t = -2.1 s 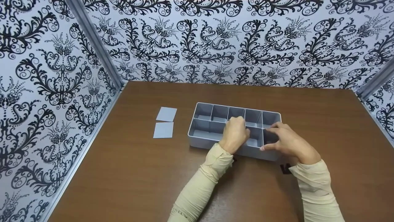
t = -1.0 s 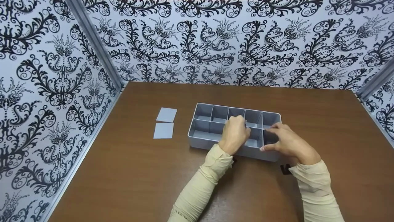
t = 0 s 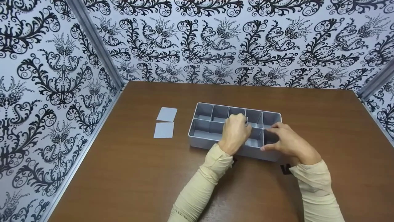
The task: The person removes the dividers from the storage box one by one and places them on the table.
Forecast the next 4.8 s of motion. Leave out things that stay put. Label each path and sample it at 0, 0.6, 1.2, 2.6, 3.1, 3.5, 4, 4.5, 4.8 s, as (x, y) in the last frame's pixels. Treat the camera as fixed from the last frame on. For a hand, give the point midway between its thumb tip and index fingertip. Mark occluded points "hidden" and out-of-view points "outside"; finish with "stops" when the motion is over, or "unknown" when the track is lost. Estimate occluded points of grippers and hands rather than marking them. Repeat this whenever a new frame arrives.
gray square plastic divider: (247, 122) (247, 122) (247, 121) (246, 126) (222, 120) (187, 115) (169, 118) (167, 128) (167, 135)
left hand: (248, 128) (249, 125) (249, 124) (246, 117) (221, 110) (184, 109) (166, 113) (165, 124) (163, 132)

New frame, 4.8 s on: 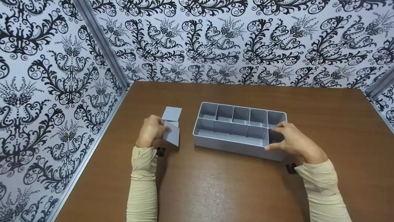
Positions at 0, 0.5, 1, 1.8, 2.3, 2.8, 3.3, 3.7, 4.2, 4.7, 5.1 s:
gray square plastic divider: (172, 134) (170, 139) (167, 144) stops
left hand: (167, 131) (164, 136) (162, 142) (159, 143) (159, 143) (158, 143) (159, 140) (165, 133) (171, 127) (182, 127) (197, 129)

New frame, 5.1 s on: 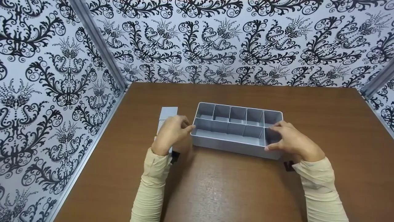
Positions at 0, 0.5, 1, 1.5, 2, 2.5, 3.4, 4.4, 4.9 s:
left hand: (194, 129) (233, 134) (257, 137) (267, 135) (269, 137) (267, 136) stops

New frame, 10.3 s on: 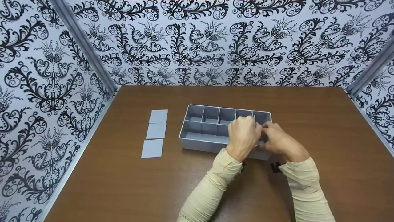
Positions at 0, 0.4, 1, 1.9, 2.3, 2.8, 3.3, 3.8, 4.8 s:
gray square plastic divider: (255, 123) (255, 122) (254, 124) (216, 119) (183, 117) (168, 123) (172, 128) (174, 129) (175, 130)
left hand: (256, 128) (255, 126) (254, 123) (214, 114) (180, 113) (165, 119) (169, 127) stops

